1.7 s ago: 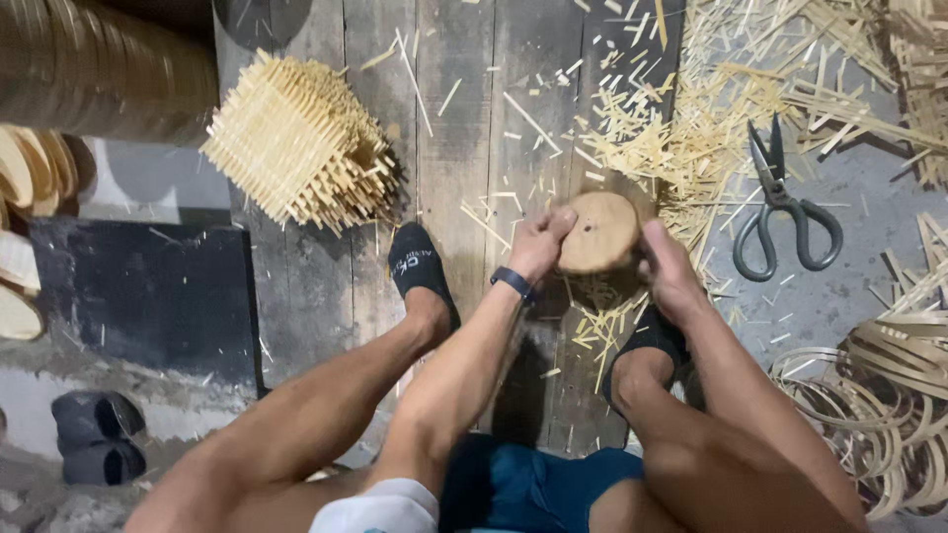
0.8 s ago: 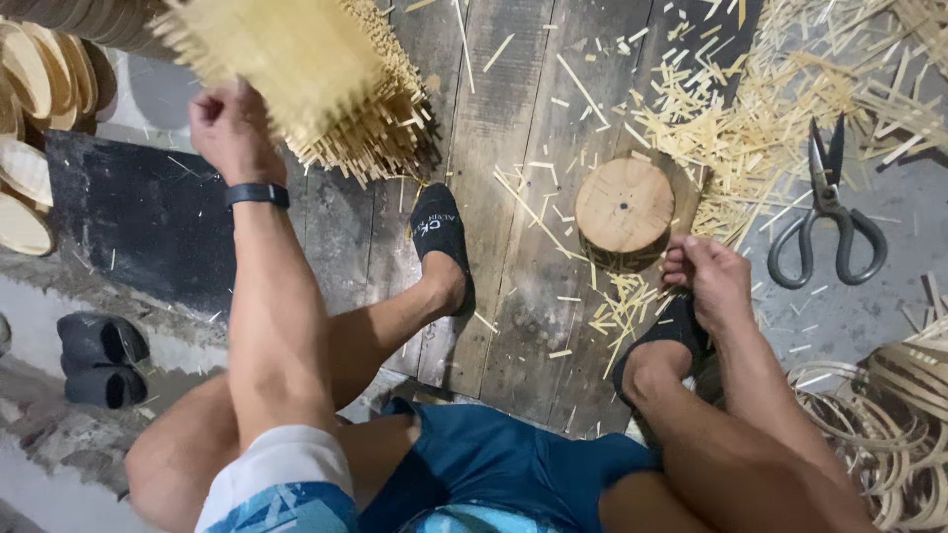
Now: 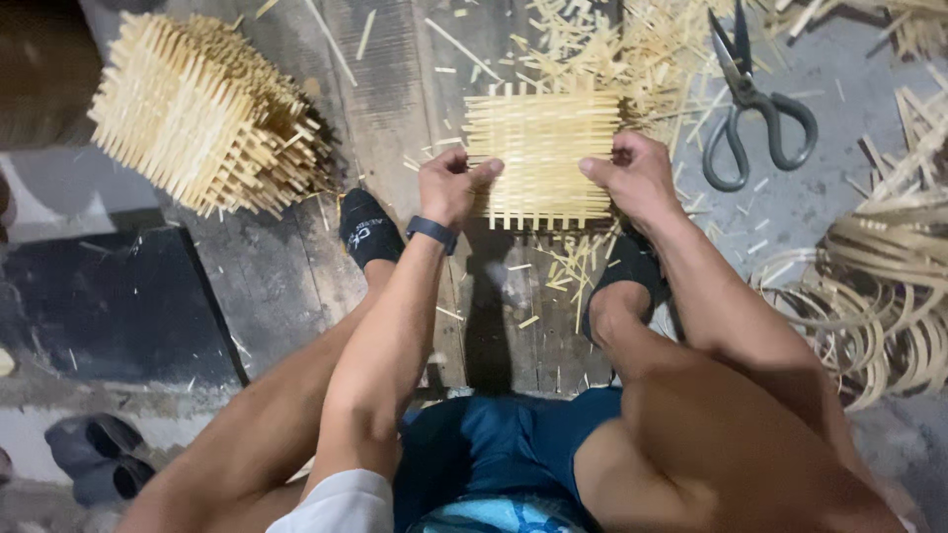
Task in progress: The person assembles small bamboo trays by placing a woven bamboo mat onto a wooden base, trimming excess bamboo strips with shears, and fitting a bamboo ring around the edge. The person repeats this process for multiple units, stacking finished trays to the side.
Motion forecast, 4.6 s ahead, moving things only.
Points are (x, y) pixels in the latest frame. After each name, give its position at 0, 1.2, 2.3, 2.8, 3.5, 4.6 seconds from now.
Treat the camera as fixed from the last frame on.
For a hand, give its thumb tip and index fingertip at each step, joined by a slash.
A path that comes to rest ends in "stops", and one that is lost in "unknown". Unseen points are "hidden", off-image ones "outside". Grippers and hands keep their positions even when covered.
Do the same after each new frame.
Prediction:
woven bamboo mat: (542, 157) (558, 192) stops
thin bamboo ring: hidden hidden (552, 208) (560, 215) (557, 186) (560, 189)
left hand: (501, 164)/(490, 163) (465, 135)/(447, 107) (450, 130)/(475, 140) (502, 126)/(506, 159) (498, 187)/(492, 171) (508, 184)/(497, 170)
right hand: (588, 165)/(596, 155) outside (692, 131)/(632, 148) (629, 170)/(616, 191) (613, 177)/(621, 169) (613, 173)/(621, 171)

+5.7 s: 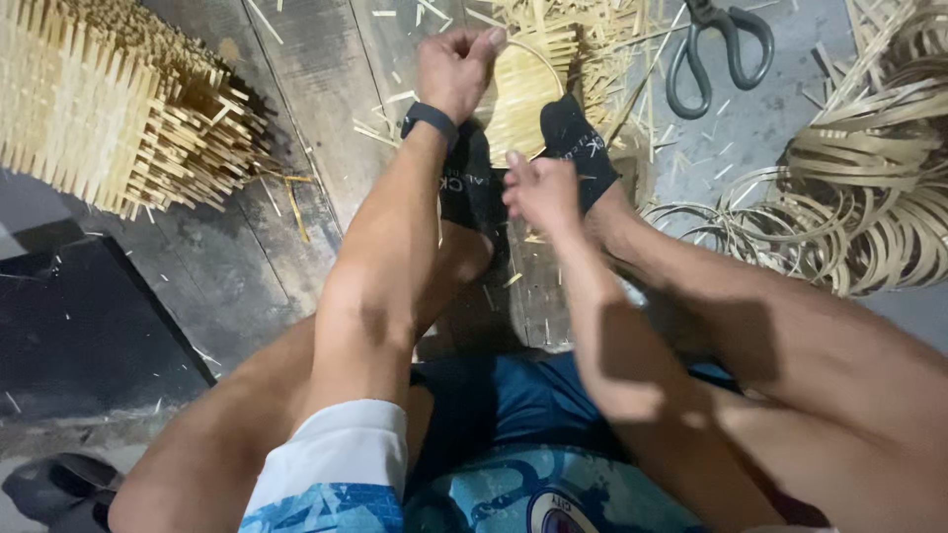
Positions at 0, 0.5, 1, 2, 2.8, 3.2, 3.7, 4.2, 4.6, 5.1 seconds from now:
round wooden base with block handle: hidden hidden (512, 56) (519, 59) (544, 53) (538, 51) (547, 60) (547, 62) (538, 61) (536, 53)
woven bamboo mat: (523, 96) (516, 87) (517, 68) (524, 57) (547, 47) (542, 42) (550, 55) (551, 53) (543, 53) (542, 49)
thin bamboo ring: (518, 99) (516, 95) (512, 65) (518, 61) (541, 54) (535, 50) (544, 62) (544, 60) (538, 59) (535, 55)
large metal shears: (708, 24) (708, 24) (708, 24) (593, 98) (632, 43) (635, 38) (621, 28) stops
left hand: (505, 18)/(497, 32) (505, 15)/(496, 35) (502, 116)/(519, 103) (541, 91)/(499, 35) (569, 80)/(532, 25) (555, 80)/(515, 22) (543, 96)/(550, 28) (538, 107)/(562, 46) (556, 105)/(553, 40) (542, 107)/(562, 53)
right hand: (514, 161)/(517, 188) (543, 52)/(554, 67) (784, 54)/(817, 19) (574, 145)/(595, 162) (647, 67)/(673, 42) (652, 76)/(685, 31) (653, 52)/(673, 27) (649, 40)/(667, 27) (640, 66)/(669, 27) (644, 57)/(661, 34)

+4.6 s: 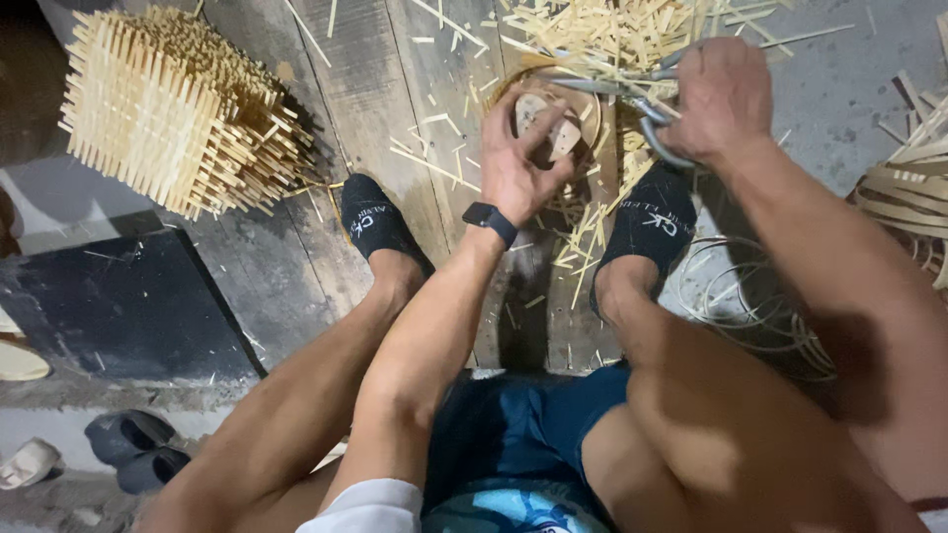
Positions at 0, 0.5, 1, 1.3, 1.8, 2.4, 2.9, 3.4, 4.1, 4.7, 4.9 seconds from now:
round wooden base with block handle: (547, 121) (545, 115) (547, 117) (550, 120) (551, 118) (576, 152) (586, 152) (562, 159) (597, 149) (645, 140) (644, 136)
woven bamboo mat: (544, 121) (542, 117) (544, 118) (547, 120) (550, 118) hidden hidden hidden hidden (454, 9) hidden
thin bamboo ring: (547, 120) (544, 116) (545, 117) (548, 119) (550, 117) (580, 146) (588, 154) (565, 159) (590, 150) (454, 9) hidden
large metal shears: (630, 87) (636, 87) (647, 91) (632, 92) (660, 85) (775, 44) stops
left hand: (564, 163)/(561, 104) (550, 164)/(570, 117) (552, 152)/(532, 90) (545, 153)/(561, 86) (557, 169)/(577, 113) (556, 114)/(548, 102) (554, 116)/(542, 115) (532, 184)/(535, 179) (570, 124)/(563, 113) (406, 41)/(412, 41) (378, 3)/(405, 6)
right hand: (667, 120)/(701, 83) (671, 111)/(693, 88) (683, 106)/(703, 98) (676, 99)/(701, 78) (686, 100)/(719, 90) (622, 127)/(628, 113) (631, 122)/(634, 130) (612, 167)/(617, 166) (583, 170)/(594, 155) (664, 137)/(650, 126) (660, 132)/(645, 124)

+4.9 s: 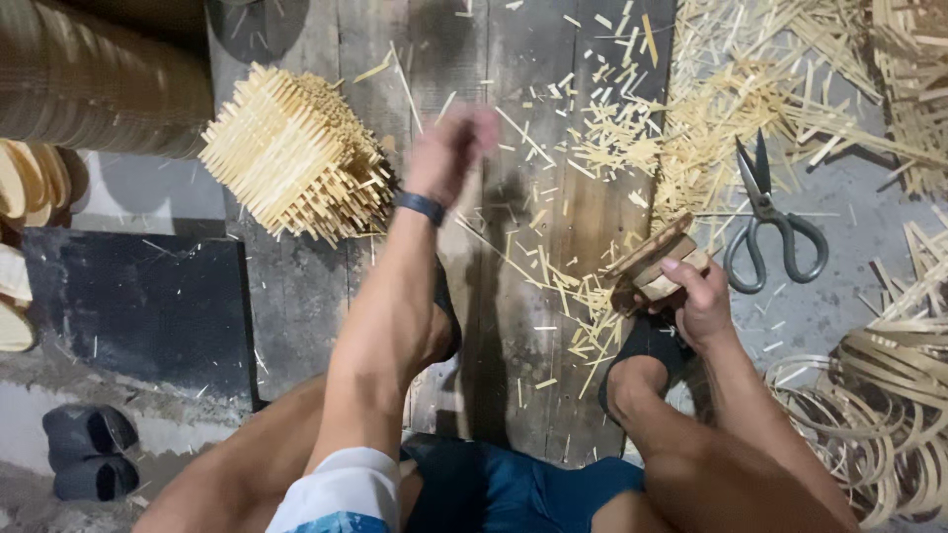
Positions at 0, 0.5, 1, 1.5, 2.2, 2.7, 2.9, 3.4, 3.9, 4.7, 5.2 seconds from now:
round wooden base with block handle: (656, 265) (578, 236) (568, 219) (568, 219) hidden hidden hidden hidden hidden hidden hidden
woven bamboo mat: (275, 151) (275, 151) (271, 137) (288, 130) (526, 192) (566, 231) (565, 242) (579, 250) stops
woven bamboo mat: hidden hidden hidden hidden (429, 147) (443, 179) stops
thin bamboo ring: hidden hidden hidden hidden hidden hidden hidden hidden hidden (655, 423) (633, 393)
left hand: (470, 122)/(488, 129) (531, 210)/(530, 203) (251, 181)/(237, 187) (222, 170)/(230, 176) (464, 202)/(453, 190) (520, 231)/(509, 220) (511, 236)/(491, 225) (476, 231)/(442, 209) (454, 213)/(428, 188) (617, 314)/(648, 338) (557, 229)/(584, 299)
right hand: (670, 264)/(658, 256) (612, 241)/(609, 235) (631, 246)/(620, 253) (651, 235)/(640, 241) (679, 217)/(641, 216) (612, 239)/(634, 220) (607, 246)/(630, 226) outside outside (643, 362)/(668, 351) (595, 315)/(598, 311)

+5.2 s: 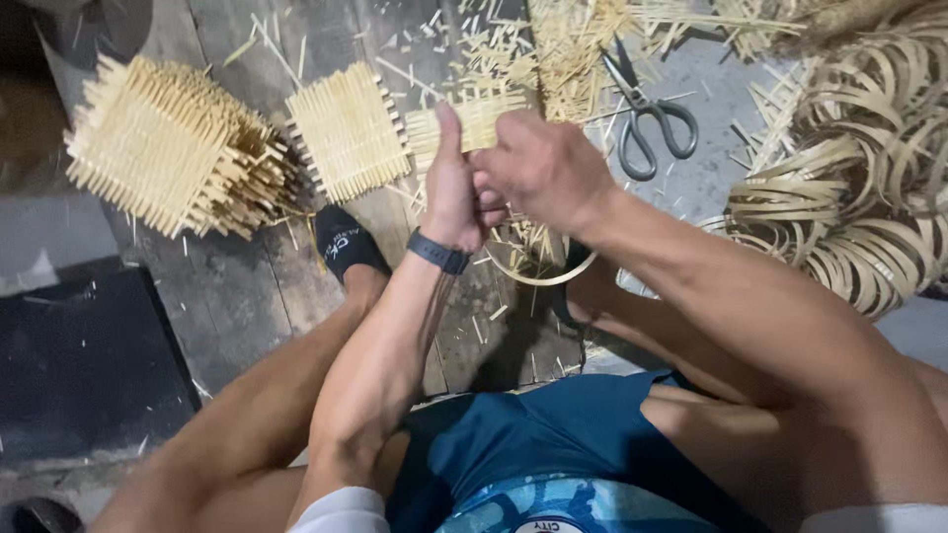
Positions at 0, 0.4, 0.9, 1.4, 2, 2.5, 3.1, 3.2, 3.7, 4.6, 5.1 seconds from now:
woven bamboo mat: (471, 136) (471, 136) (471, 136) (471, 136) (471, 136) (471, 136) (480, 144) (482, 143) (475, 147) (494, 138) (492, 143)
thin bamboo ring: (539, 230) (487, 150) (482, 149) (477, 155) (473, 156) (479, 154) (484, 156) (486, 158) (482, 160) (489, 145) (490, 155)
large metal shears: (641, 107) (641, 107) (641, 107) (641, 107) (641, 107) (641, 107) (641, 107) (641, 107) (641, 107) (635, 102) (624, 132)
left hand: (440, 111)/(480, 167) (407, 92)/(433, 104) (413, 91)/(412, 128) (430, 157)/(425, 153) (431, 158)/(424, 162) (434, 153)/(425, 151) (475, 101)/(468, 99) (475, 101)/(470, 104) (474, 100)/(467, 116) (505, 185)/(485, 152) (514, 169)/(505, 129)
right hand: (487, 167)/(488, 161) (553, 75)/(528, 105) (543, 86)/(513, 119) (516, 137)/(518, 129) (512, 137)/(516, 132) (516, 137)/(521, 129) (484, 196)/(482, 218) (484, 195)/(484, 217) (504, 128)/(513, 137) (631, 153)/(658, 124) (627, 180)/(637, 170)

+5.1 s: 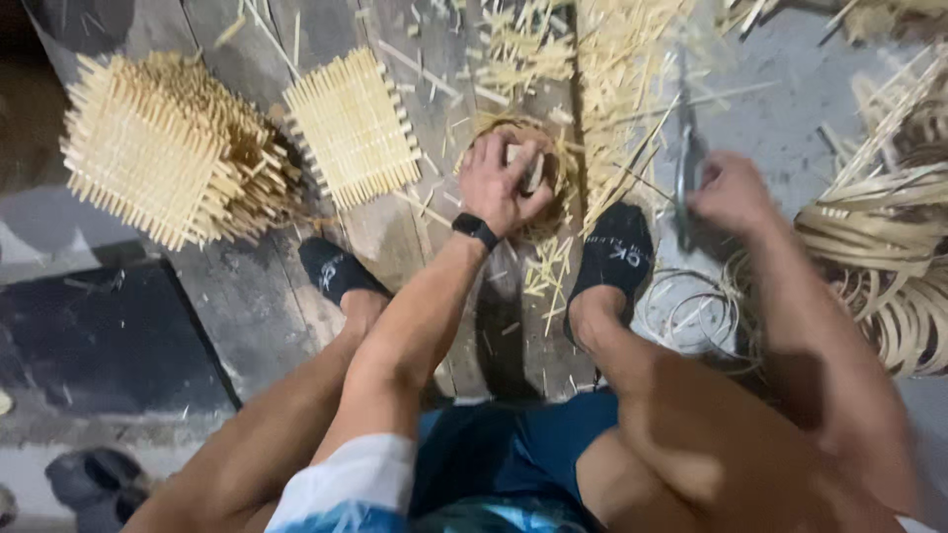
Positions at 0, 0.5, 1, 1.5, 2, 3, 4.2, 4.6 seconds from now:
large metal shears: (686, 133) (583, 197) (614, 163) (627, 146) (635, 137) (602, 137) (597, 133) (614, 145)
left hand: (544, 186)/(536, 140) (536, 189)/(501, 140) (540, 202)/(536, 143) (537, 194)/(520, 136) (522, 203)/(538, 148) (531, 188)/(515, 132) (533, 207)/(553, 154) (523, 215)/(558, 175)
right hand: (681, 192)/(696, 179) (572, 216)/(585, 240) (635, 189)/(663, 163) (653, 171)/(674, 161) (644, 164)/(677, 138) (634, 167)/(657, 148) (637, 158)/(660, 138) (646, 167)/(677, 149)

